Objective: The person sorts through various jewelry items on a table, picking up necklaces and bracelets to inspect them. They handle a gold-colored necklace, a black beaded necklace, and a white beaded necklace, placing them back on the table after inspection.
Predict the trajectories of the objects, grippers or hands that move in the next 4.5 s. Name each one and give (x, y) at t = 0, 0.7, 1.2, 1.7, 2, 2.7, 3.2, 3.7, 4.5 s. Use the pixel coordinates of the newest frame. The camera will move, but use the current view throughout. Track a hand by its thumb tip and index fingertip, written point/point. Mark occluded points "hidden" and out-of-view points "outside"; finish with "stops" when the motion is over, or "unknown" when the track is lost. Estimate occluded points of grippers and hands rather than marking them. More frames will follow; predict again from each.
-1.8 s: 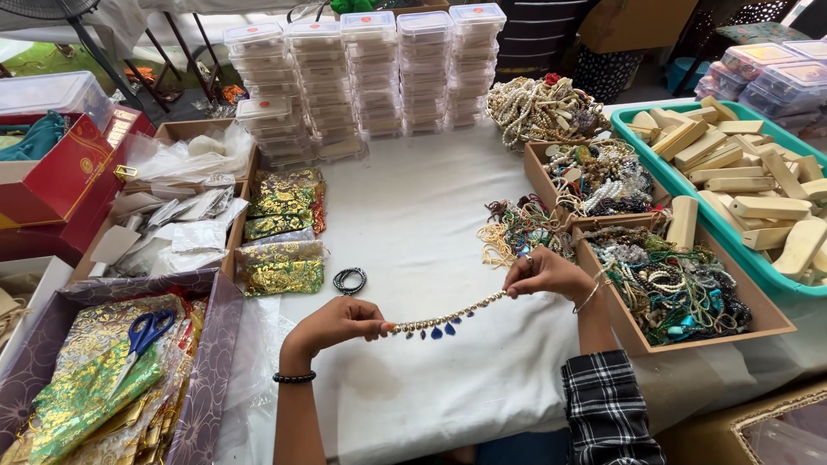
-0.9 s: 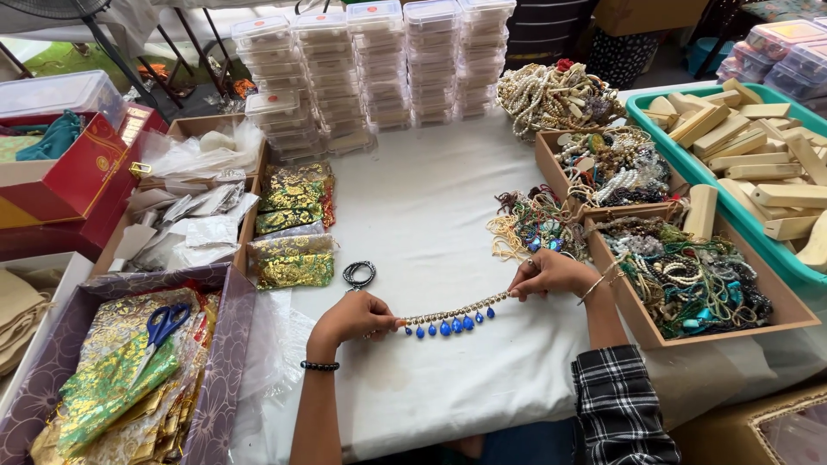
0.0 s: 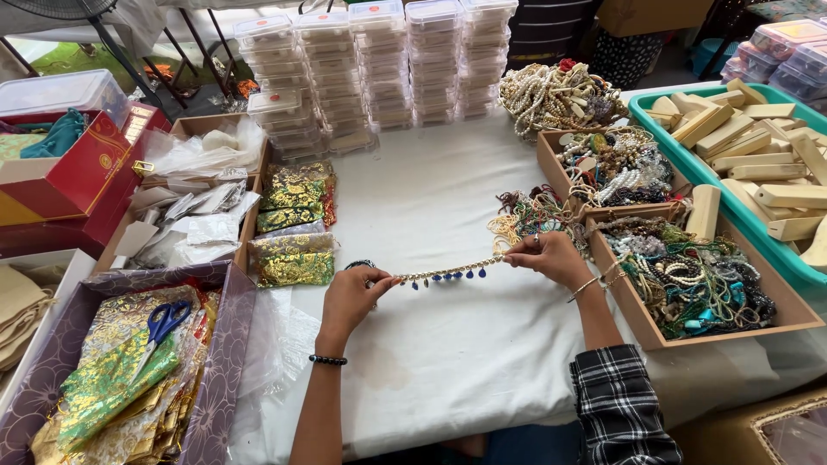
gold necklace with blue teardrop pendants: (447, 273) (437, 253) (432, 248) (437, 265) (437, 266) (434, 266) stops
left hand: (399, 282)/(391, 283) (389, 259)/(381, 258) (383, 255)/(376, 254) (390, 282)/(383, 278) (387, 292)/(380, 282) (356, 268)/(365, 262) (336, 264)/(339, 253) (338, 267)/(334, 263) (331, 277)/(322, 276)
right hand: (507, 260)/(507, 255) (490, 240)/(496, 234) (482, 235)/(488, 229) (493, 264)/(491, 254) (499, 268)/(493, 255) (514, 238)/(509, 234) (529, 232)/(517, 225) (535, 235)/(528, 230) (548, 233)/(542, 229)

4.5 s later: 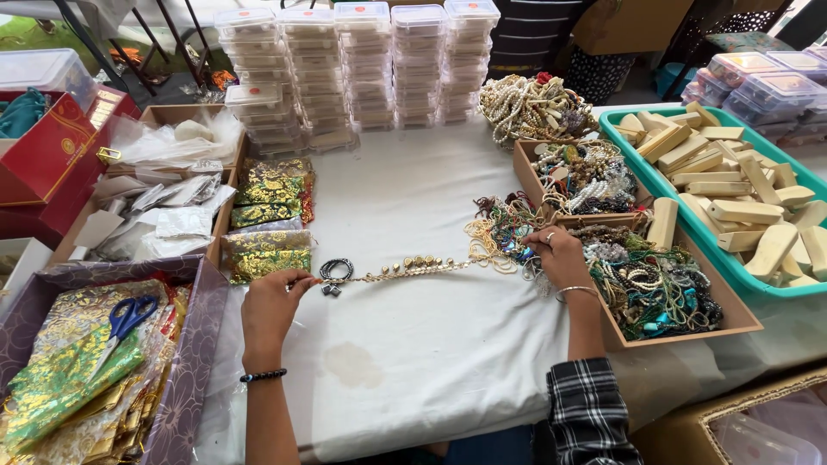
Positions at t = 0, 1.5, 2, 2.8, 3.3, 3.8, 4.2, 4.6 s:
gold necklace with blue teardrop pendants: (417, 267) (423, 326) (426, 325) (424, 325) (422, 325) (420, 327) (426, 322) (436, 318)
left hand: (316, 280)/(307, 278) (409, 297)/(416, 290) (416, 297)/(410, 281) (424, 309)/(420, 277) (424, 310)/(404, 266) (422, 311)/(396, 254) (425, 302)/(415, 286) (435, 333)/(426, 328)
right hand: (531, 242)/(525, 237) (430, 296)/(427, 291) (430, 300)/(426, 298) (428, 305)/(425, 290) (427, 309)/(419, 304) (425, 309)/(421, 304) (437, 295)/(435, 293) (447, 283)/(445, 281)

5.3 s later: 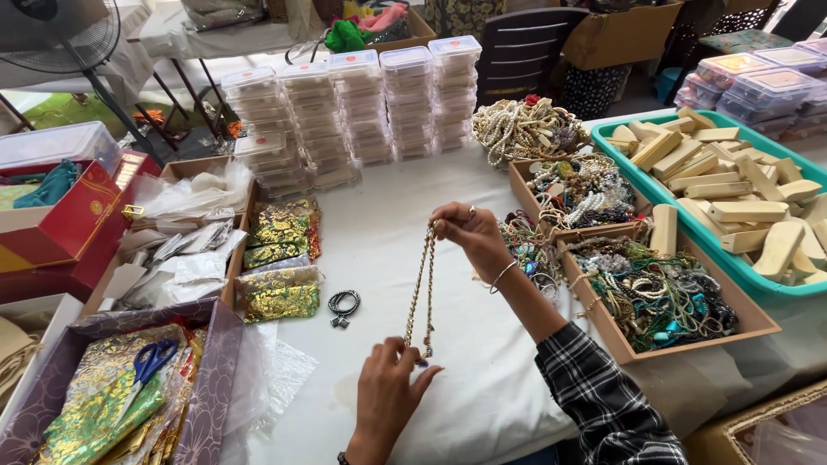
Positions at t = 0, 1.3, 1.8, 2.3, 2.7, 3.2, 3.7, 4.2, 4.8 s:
gold necklace with blue teardrop pendants: (421, 310) (405, 292) (399, 308) (403, 310) (405, 310) (391, 317) (389, 301) (385, 281) (427, 290)
left hand: (437, 370)/(415, 357) (412, 335)/(404, 286) (417, 326)/(393, 284) (414, 343)/(398, 297) (421, 366)/(409, 290) (394, 361)/(417, 290) (413, 326)/(383, 266) (371, 254)/(393, 250) (401, 262)/(411, 271)
right hand: (439, 225)/(433, 222) (454, 228)/(449, 224) (432, 301)/(428, 293) (446, 263)/(445, 259) (446, 215)/(442, 214) (460, 218)/(454, 217) (419, 315)/(418, 311) (433, 278)/(421, 255) (448, 268)/(431, 257)

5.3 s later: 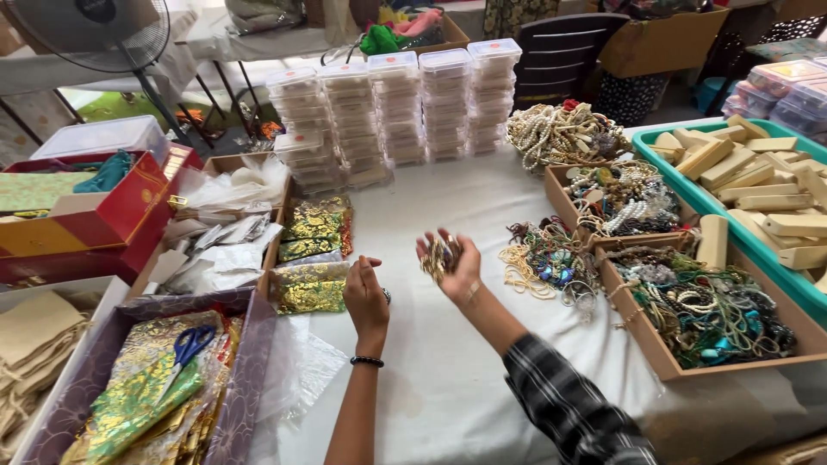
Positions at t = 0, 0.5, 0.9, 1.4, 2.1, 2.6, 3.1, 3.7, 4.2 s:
gold necklace with blue teardrop pendants: (439, 256) (377, 262) stops
thin cream beaded necklace: (522, 273) (522, 273) (517, 272) (512, 270) (463, 312) (463, 277) (443, 309) (462, 302) (463, 293)
left hand: (362, 261)/(380, 266) (343, 265)/(355, 249) (386, 272)/(401, 256) (455, 296)/(469, 294) (392, 281)/(418, 271) (340, 282)/(363, 268) (331, 280)/(356, 267) (458, 319)/(459, 322) (440, 303)/(433, 296)
right hand: (459, 236)/(440, 231) (398, 210)/(383, 210) (501, 241)/(494, 232) (514, 254)/(531, 240) (485, 263)/(476, 254) (535, 265)/(534, 261) (460, 312)/(452, 290) (462, 286)/(458, 286) (462, 284)/(456, 279)

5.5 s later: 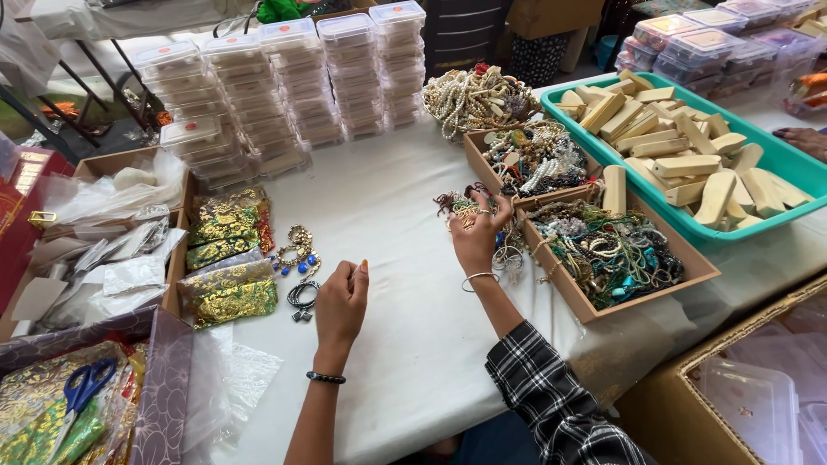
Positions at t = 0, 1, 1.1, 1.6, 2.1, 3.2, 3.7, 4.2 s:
thin cream beaded necklace: (465, 222) (375, 309) (379, 308) (371, 308) (363, 300) (366, 306) stops
black chip-bead necklace: hidden hidden hidden hidden hidden (375, 277) (384, 254) (400, 264)
left hand: (364, 265)/(361, 285) (337, 259)/(376, 260) (347, 258)/(393, 264) (344, 257)/(364, 262) (321, 256)/(334, 252) (372, 262)/(377, 261) (304, 258)/(316, 255) (345, 262)/(355, 244)
right hand: (451, 215)/(473, 192) (390, 287)/(367, 265) (384, 296)/(366, 273) (477, 209)/(478, 199) (492, 201)/(501, 184) (414, 248)/(398, 238) (481, 211)/(477, 197) (493, 206)/(485, 193)

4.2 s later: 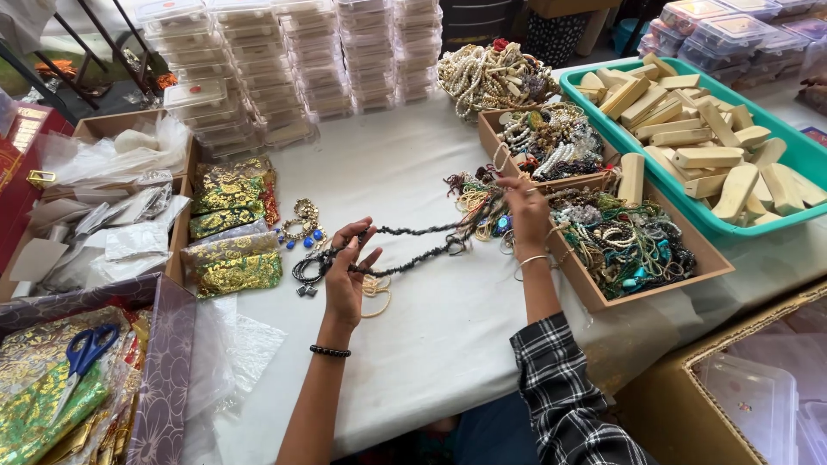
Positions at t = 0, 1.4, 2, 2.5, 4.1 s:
black chip-bead necklace: (407, 248) (399, 257) (398, 257) (399, 254) (374, 272)
left hand: (351, 243)/(362, 225) (332, 243)/(345, 228) (332, 241)/(346, 228) (330, 240)/(346, 228) (302, 252)/(325, 229)
right hand: (506, 193)/(499, 178) (537, 178)/(541, 173) (451, 238)/(469, 231) (486, 196)/(486, 202) (410, 273)/(411, 260)

